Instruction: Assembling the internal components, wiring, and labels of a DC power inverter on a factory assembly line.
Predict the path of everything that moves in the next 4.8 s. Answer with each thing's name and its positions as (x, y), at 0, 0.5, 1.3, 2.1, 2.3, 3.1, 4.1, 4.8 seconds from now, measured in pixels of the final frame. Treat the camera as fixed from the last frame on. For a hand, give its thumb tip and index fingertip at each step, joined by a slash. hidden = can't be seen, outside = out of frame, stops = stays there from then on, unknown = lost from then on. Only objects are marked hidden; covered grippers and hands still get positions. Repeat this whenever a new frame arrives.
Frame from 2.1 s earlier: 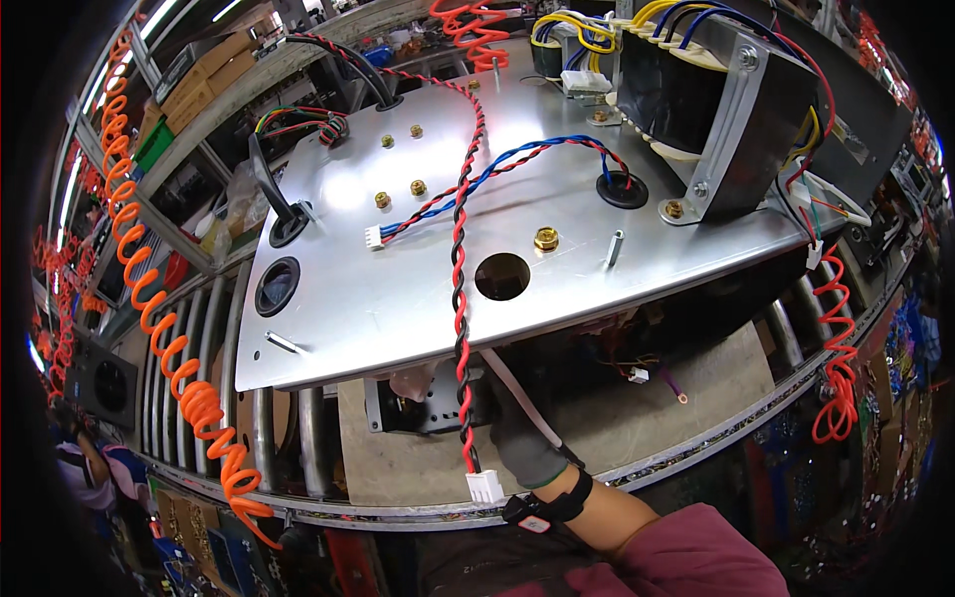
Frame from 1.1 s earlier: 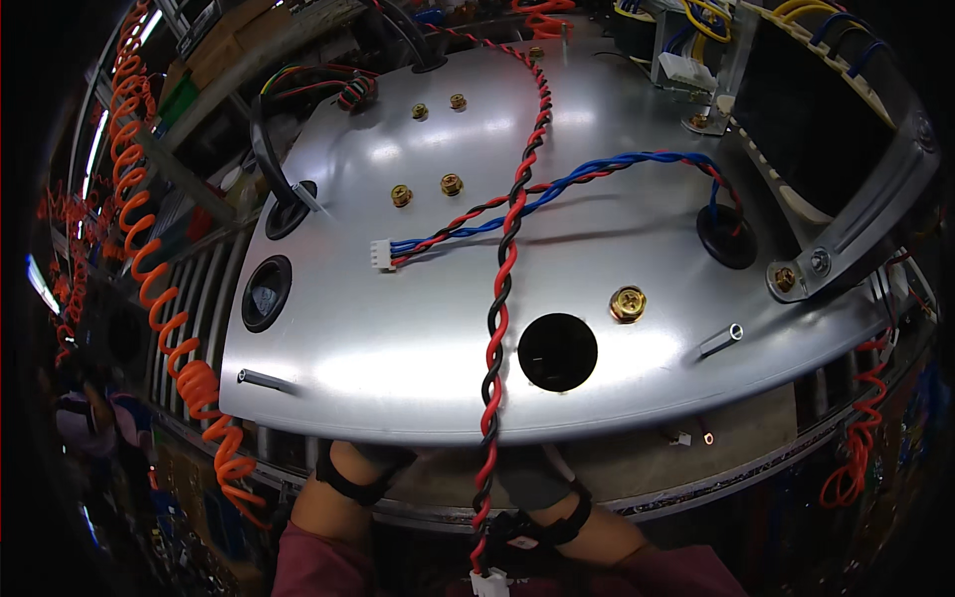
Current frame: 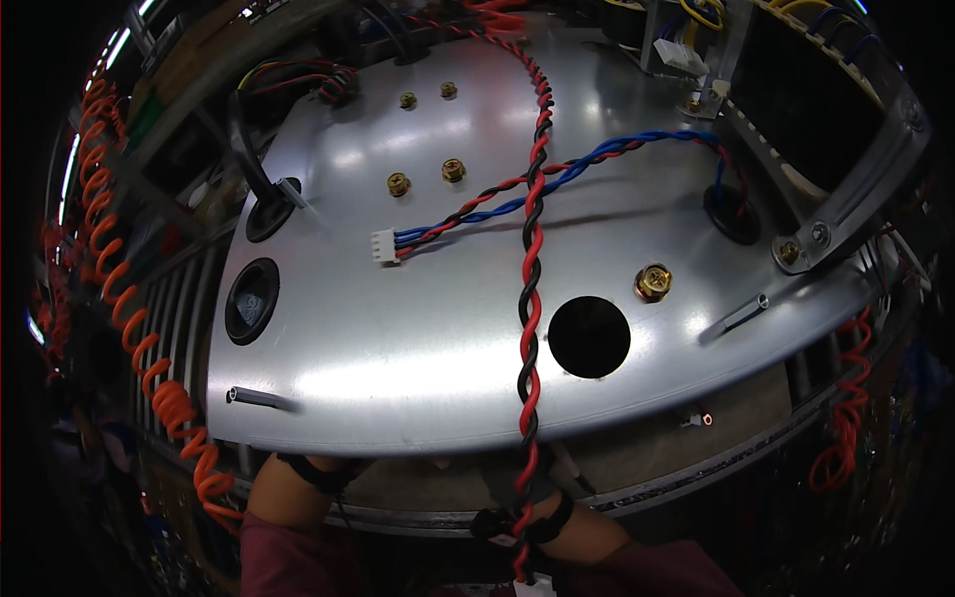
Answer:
left hand: (409, 379)/(409, 341) (465, 374)/(472, 329) (560, 331)/(574, 277) (560, 327)/(570, 306) (566, 331)/(576, 311) (588, 353)/(594, 294) (604, 314)/(593, 289) (583, 322)/(582, 275)
right hand: (496, 432)/(488, 415) (528, 398)/(519, 377) (553, 359)/(570, 327) (561, 356)/(574, 334) (576, 347)/(582, 349) (599, 329)/(605, 313) (758, 469)/(771, 435) (860, 433)/(865, 414)

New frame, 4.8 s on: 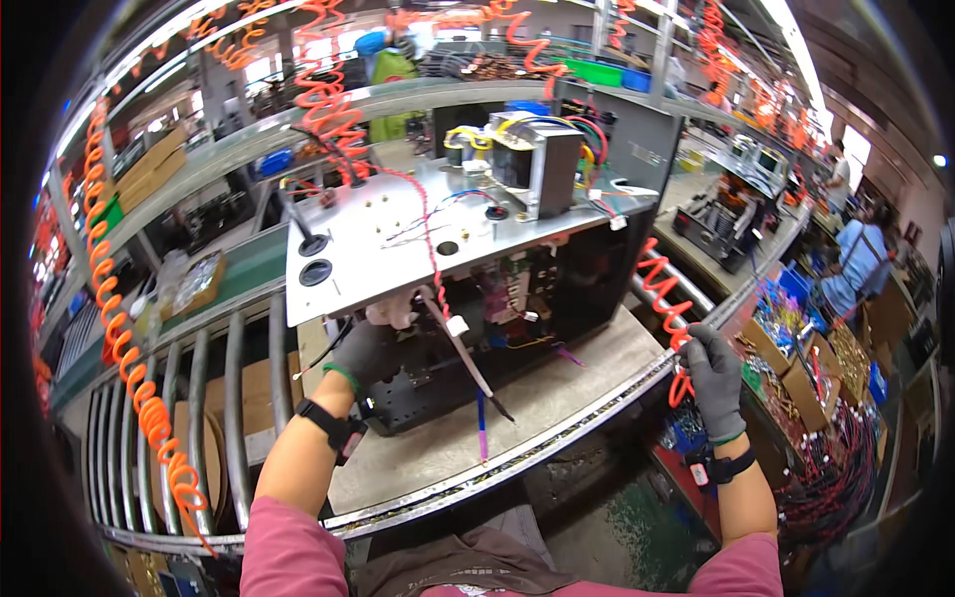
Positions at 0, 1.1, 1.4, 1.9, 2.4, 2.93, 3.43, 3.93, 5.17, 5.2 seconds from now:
pneumatic screwdriver with coiled orange hose: hidden hidden hidden hidden (437, 518) (422, 475) (393, 486) (398, 483) (405, 480) (405, 480)
left hand: (420, 347)/(416, 322) (338, 374)/(333, 366) (342, 378)/(338, 357) (351, 368)/(346, 360) (352, 368)/(348, 360) (354, 371)/(350, 364) (353, 367)/(347, 347) (354, 370)/(352, 355) (364, 382)/(347, 348) (364, 382)/(347, 348)
right hand: (694, 348)/(691, 334) (673, 388)/(673, 377) (686, 368)/(698, 350) (690, 427)/(691, 398) (440, 566)/(436, 502) (403, 510)/(415, 456) (375, 501)/(384, 484) (374, 498)/(387, 479) (384, 500)/(389, 462) (384, 500)/(389, 463)

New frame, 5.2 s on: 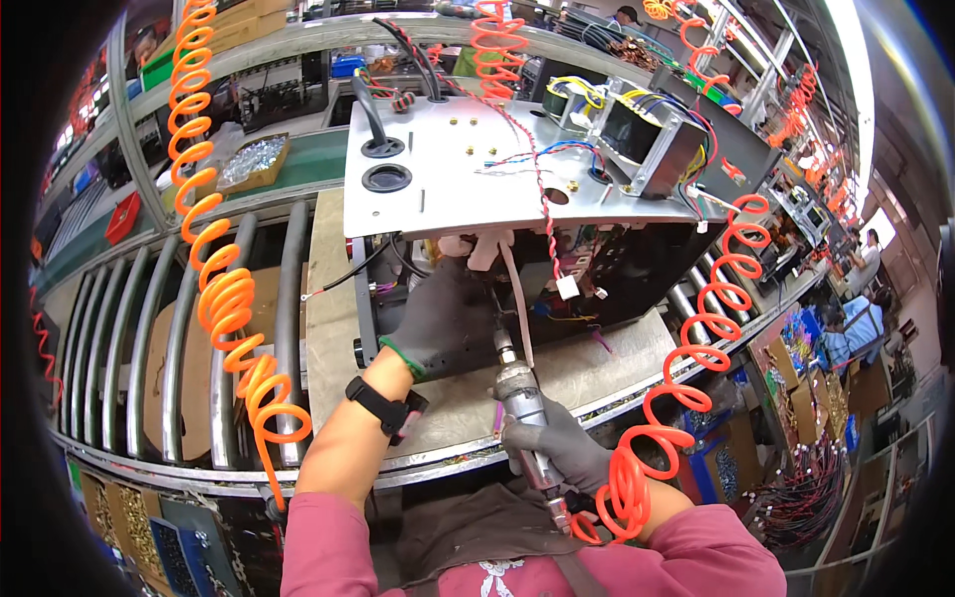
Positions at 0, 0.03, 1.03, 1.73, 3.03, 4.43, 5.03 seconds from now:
left hand: (486, 305)/(471, 265) (486, 305)/(471, 265) (479, 307)/(484, 254) (476, 306)/(484, 253) (486, 306)/(480, 251) (470, 298)/(473, 256) (463, 293)/(476, 259)
right hand: (510, 434)/(497, 394) (510, 435)/(497, 395) (516, 399)/(492, 404) (503, 414)/(490, 413) (509, 409)/(488, 409) stops

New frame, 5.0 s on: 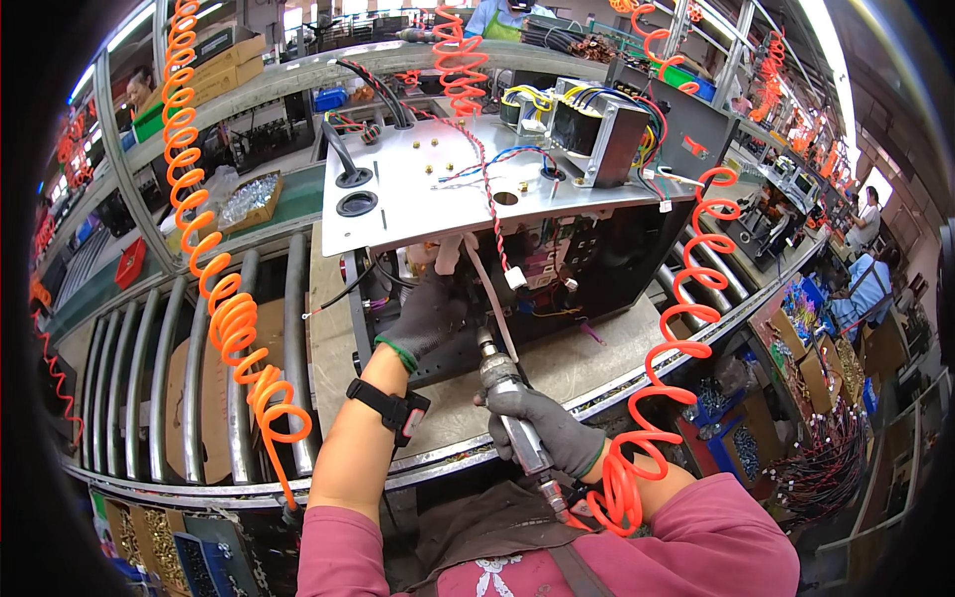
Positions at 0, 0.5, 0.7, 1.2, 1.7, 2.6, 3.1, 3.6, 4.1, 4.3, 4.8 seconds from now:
pneumatic screwdriver with coiled orange hose: (512, 406) (541, 440) (563, 501) (567, 498) (566, 505) (557, 428) (495, 366) (522, 393) (496, 369) (512, 379) (549, 428)
left hand: (450, 301)/(459, 269) (441, 297)/(433, 262) (454, 293)/(421, 238) (431, 243)/(410, 224) (445, 320)/(440, 310) (460, 340)/(455, 330) (424, 329)/(441, 324) (438, 335)/(448, 329) (432, 335)/(442, 332) (430, 333)/(440, 334) (434, 325)/(443, 324)
right hand: (493, 400)/(479, 403) (524, 456)/(517, 451) (560, 527)/(540, 495) (597, 499)/(582, 486) (595, 528)/(585, 506) (585, 463)/(575, 451) (497, 375)/(495, 386) (529, 413)/(524, 424) (496, 377)/(496, 386) (518, 394)/(516, 404) (569, 455)/(562, 465)

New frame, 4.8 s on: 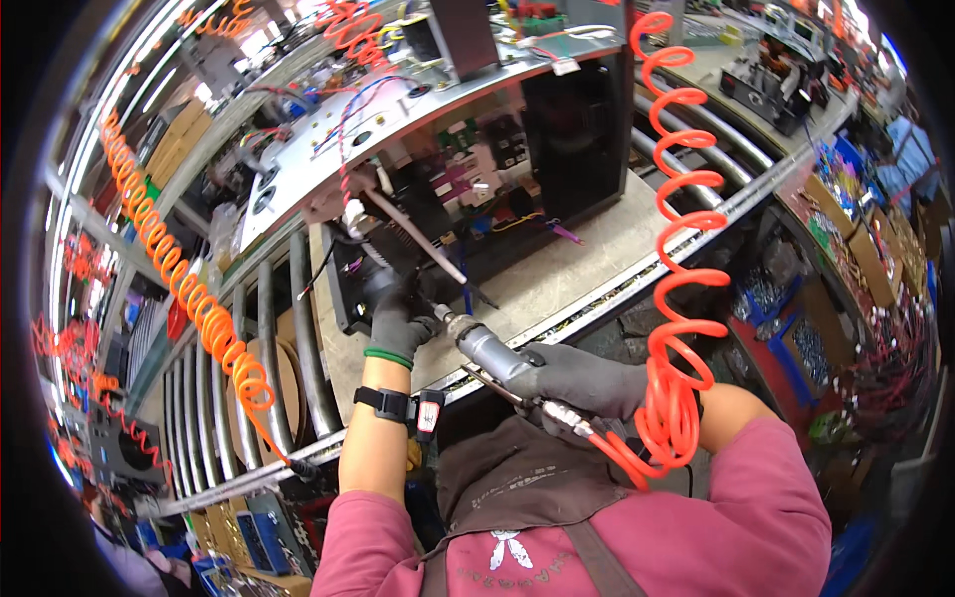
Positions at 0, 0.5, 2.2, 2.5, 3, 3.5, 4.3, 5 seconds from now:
inverter chassis with silver top plate: (433, 149) (433, 149) (460, 145) (470, 140) (427, 242) (436, 223) (391, 219) (391, 219)
pneumatic screwdriver with coiled orange hose: (494, 357) (482, 300) (568, 437) stops
left hand: (407, 272)/(416, 269) (344, 442)/(345, 424) (363, 288)/(351, 276) (367, 287)/(364, 275) (477, 401)/(476, 381) (455, 455)/(458, 435) (394, 320)/(391, 308) (346, 353)/(328, 331)
right hand: (510, 386)/(521, 397) (473, 293)/(485, 303) (755, 170)/(743, 175) (545, 63)/(536, 95) (494, 47)/(480, 65) (535, 84)/(529, 96) (739, 266)/(731, 260) (759, 363)/(755, 359)

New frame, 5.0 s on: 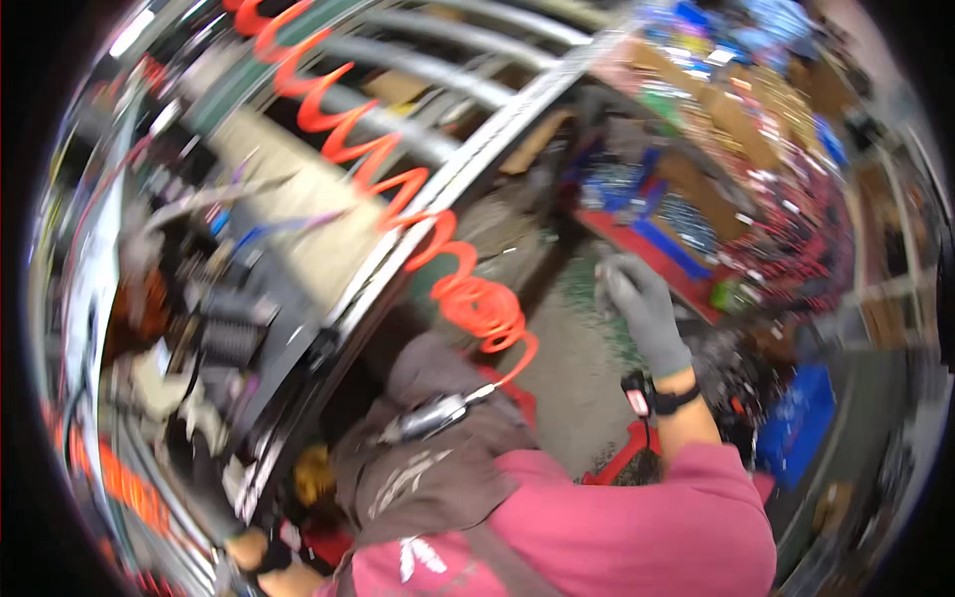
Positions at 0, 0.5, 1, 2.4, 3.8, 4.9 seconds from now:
pneumatic screwdriver with coiled orange hose: (430, 416) (416, 426) (457, 408) hidden hidden hidden
red plastic stool: (713, 504) (713, 504) (713, 504) (713, 504) (684, 504) (660, 489)
left hand: (194, 435)/(175, 420) (227, 503)/(197, 492) (307, 464)/(288, 449) (647, 276)/(650, 252) (726, 428)/(718, 417) (723, 327)/(720, 325)
right hand: (605, 283)/(600, 278) (430, 431)/(418, 403) (468, 423)/(465, 390) (640, 391)/(633, 393) (680, 511)/(673, 511) (667, 526)/(664, 539)

